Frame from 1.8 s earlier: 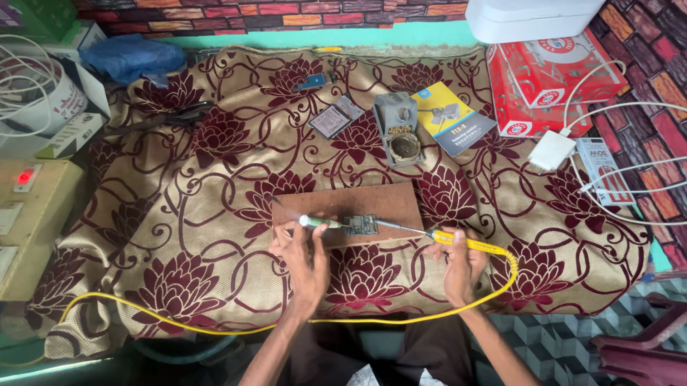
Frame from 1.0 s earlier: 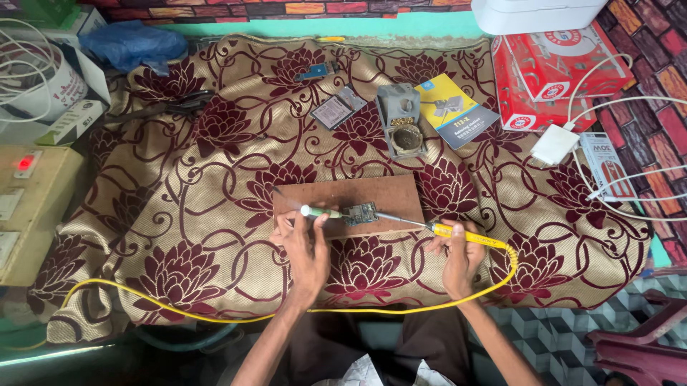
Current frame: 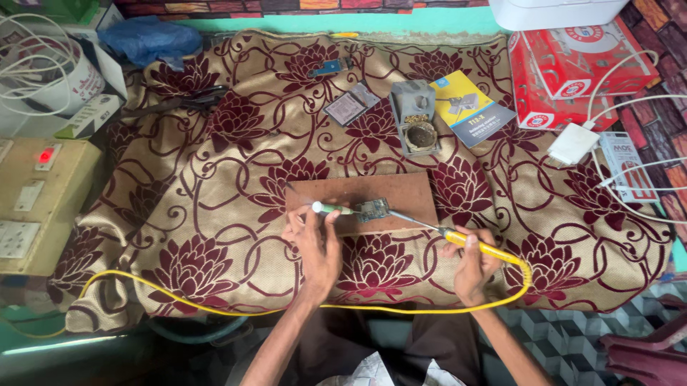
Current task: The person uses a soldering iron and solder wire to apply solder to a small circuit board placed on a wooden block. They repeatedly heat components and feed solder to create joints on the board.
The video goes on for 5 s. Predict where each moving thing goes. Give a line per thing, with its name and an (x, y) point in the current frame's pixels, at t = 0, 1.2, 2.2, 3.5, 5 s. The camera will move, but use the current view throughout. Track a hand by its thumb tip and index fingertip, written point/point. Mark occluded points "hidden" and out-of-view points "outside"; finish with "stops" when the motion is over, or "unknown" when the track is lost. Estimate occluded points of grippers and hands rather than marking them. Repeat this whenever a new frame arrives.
yellow soldering iron: (453, 236) (459, 156) (460, 214) (449, 209) (459, 218)
left hand: (330, 215)/(334, 204) (333, 217)/(336, 204) (334, 215)/(336, 203) (344, 217)/(349, 209) (343, 216)/(348, 209)
right hand: (472, 237)/(458, 230) (463, 160)/(466, 153) (483, 209)/(466, 211) (468, 206)/(458, 210) (478, 209)/(470, 215)

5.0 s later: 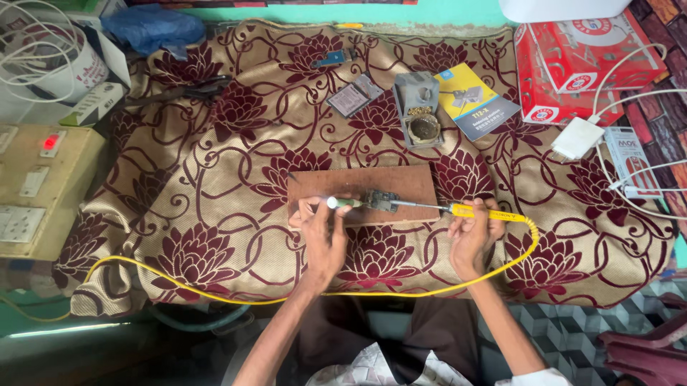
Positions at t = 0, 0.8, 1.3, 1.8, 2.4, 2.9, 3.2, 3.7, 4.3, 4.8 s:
green screwdriver with white cap: (346, 203) (343, 200) (341, 200) (341, 201) (341, 201) (341, 201) (341, 202) (342, 202) (357, 197) (380, 175)
left hand: (343, 206)/(348, 198) (341, 206)/(346, 203) (339, 206)/(343, 204) (337, 208)/(341, 206) (338, 206)/(344, 202) (338, 208)/(345, 204) (337, 209)/(345, 205) (337, 209)/(345, 206) (348, 205)/(361, 188) (374, 181)/(381, 177)
right hand: (478, 201)/(470, 207) (484, 199)/(470, 203) (495, 203)/(484, 209) (487, 205)/(480, 212) (478, 201)/(477, 216) (477, 205)/(477, 216) (474, 207)/(476, 222) (484, 207)/(475, 214) (470, 208)/(464, 220) (468, 208)/(464, 222)

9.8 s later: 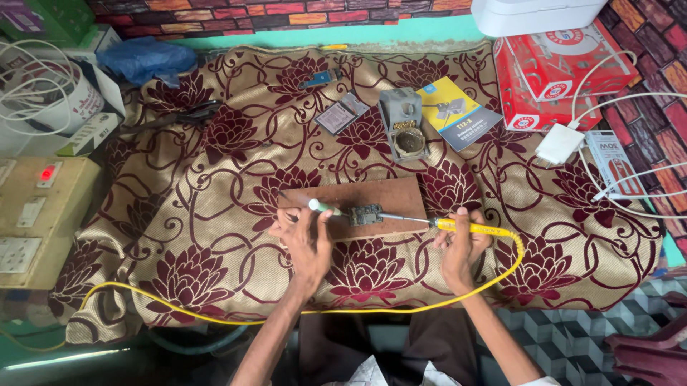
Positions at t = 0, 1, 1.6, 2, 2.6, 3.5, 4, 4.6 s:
yellow soldering iron: (444, 224) (445, 223) (447, 220) (442, 225) (426, 237) (422, 238) (421, 239) (451, 218)
right hand: (463, 212)/(453, 223) (461, 210)/(456, 222) (466, 208)/(457, 216) (454, 224)/(454, 220) (431, 241)/(438, 233) (424, 242)/(429, 236) (425, 242)/(428, 235) (454, 228)/(463, 219)

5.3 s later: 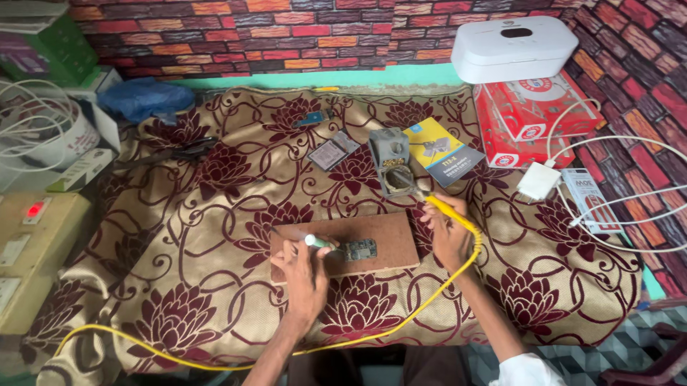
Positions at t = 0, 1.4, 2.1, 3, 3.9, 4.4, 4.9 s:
yellow soldering iron: (434, 200) (442, 261) (438, 263) (436, 263) (404, 247) (416, 260) (439, 268)
right hand: (436, 205)/(438, 195) (460, 250)/(455, 254) (455, 255)/(448, 261) (450, 257)/(446, 262) (394, 239)/(406, 255) (424, 249)/(428, 262) (458, 263)/(452, 266)

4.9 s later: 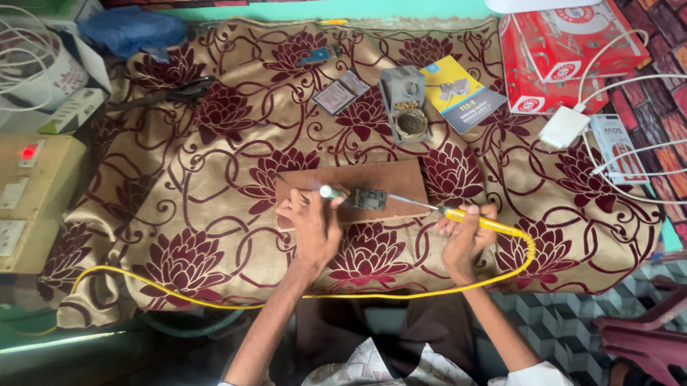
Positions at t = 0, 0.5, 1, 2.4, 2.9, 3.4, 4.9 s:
yellow soldering iron: (453, 214) (449, 215) (451, 213) (443, 152) (473, 197) (472, 200) (454, 207)
right hand: (473, 209)/(466, 213) (468, 206)/(462, 214) (469, 206)/(463, 210) (445, 157)/(453, 149) (506, 196)/(480, 190) (506, 200)/(480, 196) (476, 200)/(459, 206)

